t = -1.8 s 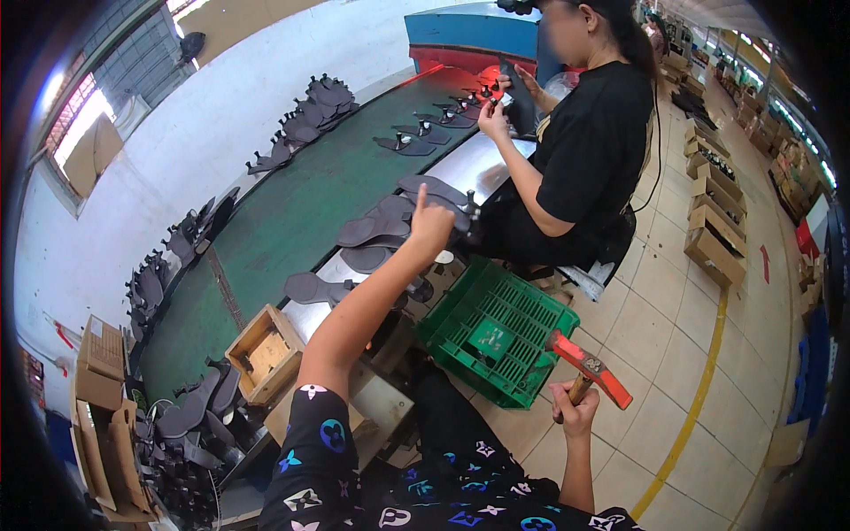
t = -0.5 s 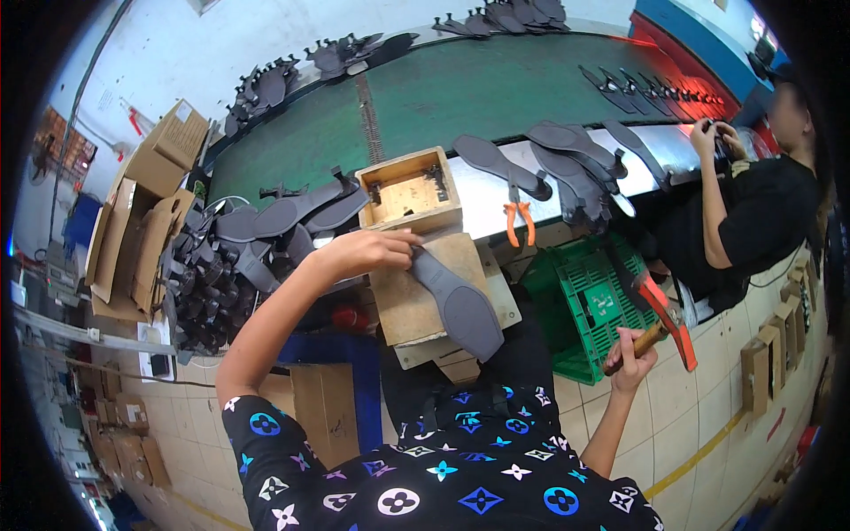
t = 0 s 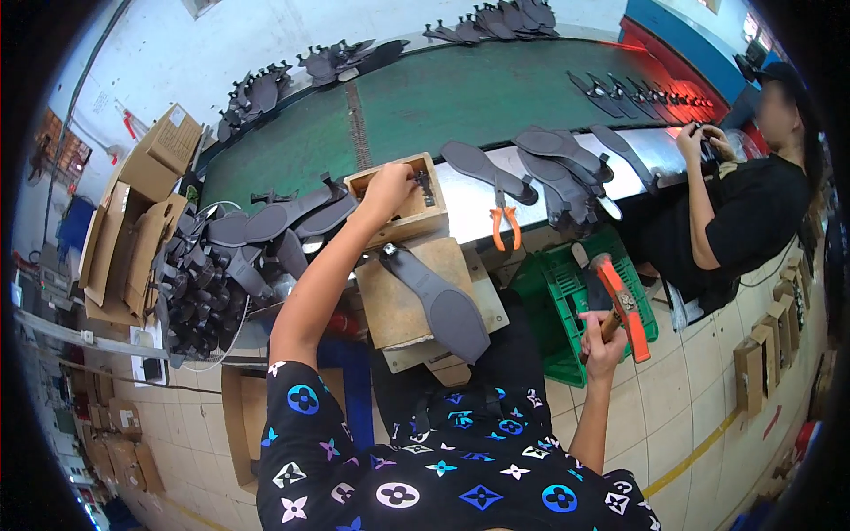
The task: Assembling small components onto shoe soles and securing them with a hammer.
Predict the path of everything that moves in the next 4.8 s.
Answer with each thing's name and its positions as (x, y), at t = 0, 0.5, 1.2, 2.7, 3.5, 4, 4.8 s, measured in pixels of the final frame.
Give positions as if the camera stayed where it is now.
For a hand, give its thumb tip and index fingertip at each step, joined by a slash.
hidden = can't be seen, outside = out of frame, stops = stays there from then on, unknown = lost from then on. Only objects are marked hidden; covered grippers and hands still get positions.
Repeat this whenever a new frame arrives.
red-headed hammer with wooden handle: (616, 313) (595, 256) (550, 263) (409, 258) (459, 249) (424, 232) (409, 259)
dark gray heeled shoe sole: (438, 300) (438, 300) (438, 300) (432, 334) stops
small black heel tip: hidden hidden (445, 312) hidden (404, 264) stops
left hand: (410, 183)/(406, 179) (439, 249)/(446, 253) (425, 325)/(437, 321) (408, 278)/(402, 260) stops
right hand: (591, 314)/(584, 318) (541, 272)/(533, 264) (451, 320)/(451, 298) (413, 275)/(409, 260) (437, 286)/(436, 264) (411, 273)/(410, 257) (411, 273)/(406, 257)

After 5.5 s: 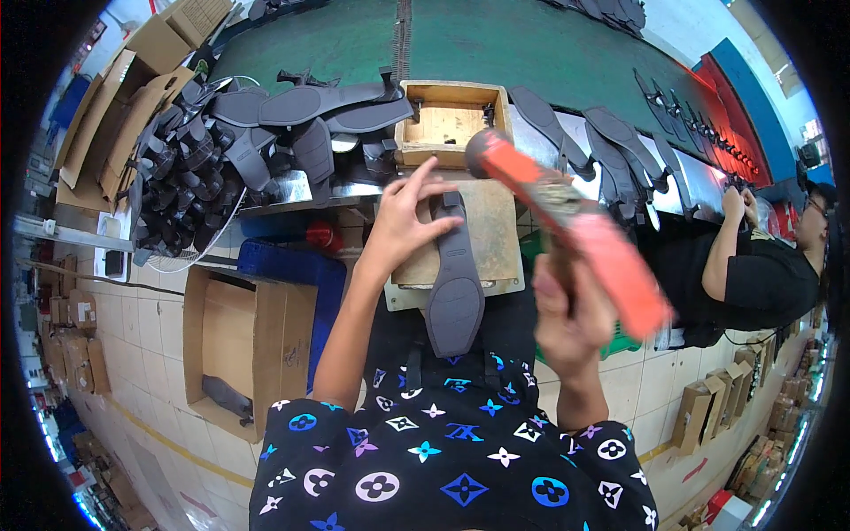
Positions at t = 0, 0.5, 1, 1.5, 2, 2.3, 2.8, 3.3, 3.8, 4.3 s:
red-headed hammer with wooden handle: (564, 232) (510, 219) (441, 250) (457, 259) (457, 259) (457, 259) (457, 259) (457, 259) (455, 253) (593, 329)
dark gray heeled shoe sole: (454, 279) (455, 282) (465, 400) (469, 421) (512, 342) (582, 331) (644, 309) stops
dark gray heeled shoe sole: (672, 170) (672, 170) (672, 170) (672, 170) (672, 170) (672, 170) (672, 170) (678, 150) (294, 238) (438, 254)
small black heel tip: (452, 199) (469, 251) (495, 336) (516, 364) (460, 269) hidden hidden hidden hidden hidden
left hand: (458, 226)/(438, 166) (453, 224)/(451, 194) (492, 364)/(509, 377) (507, 388)/(538, 391) (494, 295)/(501, 283) (570, 286)/(566, 234) (506, 286)/(502, 259) (542, 259)/(548, 197) (339, 240)/(268, 196) (451, 175)/(430, 141)
right hand: (524, 269)/(528, 234) (520, 260)/(521, 230) (491, 311)/(474, 279) (548, 365)/(489, 367) (530, 337)/(494, 296) (601, 326)/(605, 313) (662, 254)/(665, 252) (659, 169)/(654, 160) (453, 285)/(481, 239) (560, 333)/(565, 351)

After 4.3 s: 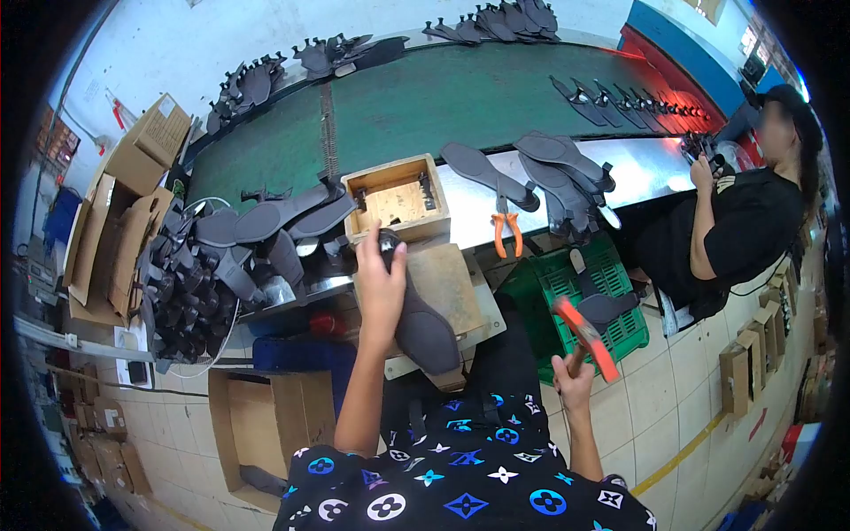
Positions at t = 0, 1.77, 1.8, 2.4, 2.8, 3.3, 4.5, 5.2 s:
red-headed hammer with wooden handle: (583, 345) (463, 327) (458, 328) (448, 313) (437, 305) (426, 301) (452, 233) (463, 232)
dark gray heeled shoe sole: (417, 319) (409, 318) (411, 321) (409, 330) (406, 349) (407, 335) (469, 314) (492, 306)
left hand: (404, 249)/(380, 224) (406, 252)/(395, 235) (407, 251)/(395, 235) (401, 256)/(392, 241) (403, 262)/(391, 243) (401, 257)/(393, 237) (435, 259)/(425, 245) (455, 248)/(444, 238)
right hand: (553, 358)/(563, 374) (442, 339)/(449, 327) (438, 343)/(445, 331) (428, 332)/(434, 318) (426, 321)/(432, 308) (425, 324)/(430, 312) (447, 245)/(435, 226) (449, 241)/(431, 223)

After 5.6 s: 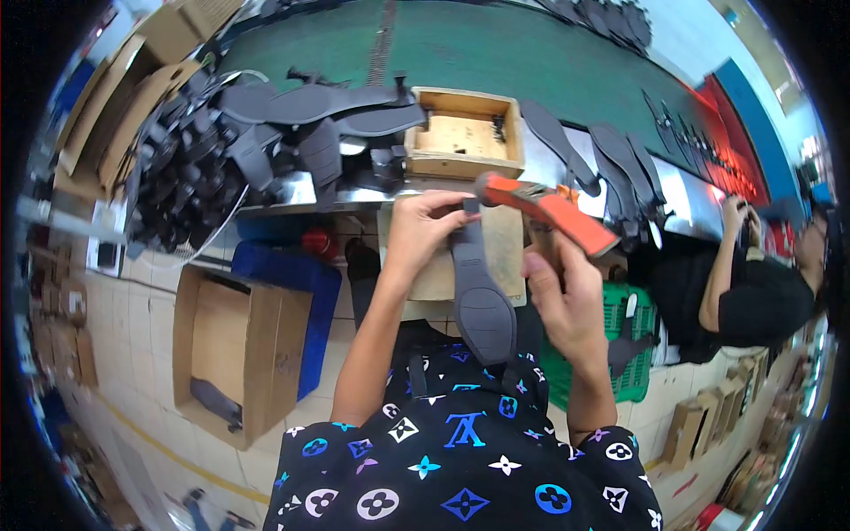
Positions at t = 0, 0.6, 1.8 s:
red-headed hammer with wooden handle: (542, 219) (639, 244) (500, 283)
dark gray heeled shoe sole: (479, 289) (484, 295) (506, 408)
left hand: (469, 219)/(475, 200) (480, 241)/(453, 169) (520, 371)/(522, 377)
right hand: (531, 258)/(533, 232) (594, 274)/(587, 252) (554, 349)/(501, 325)

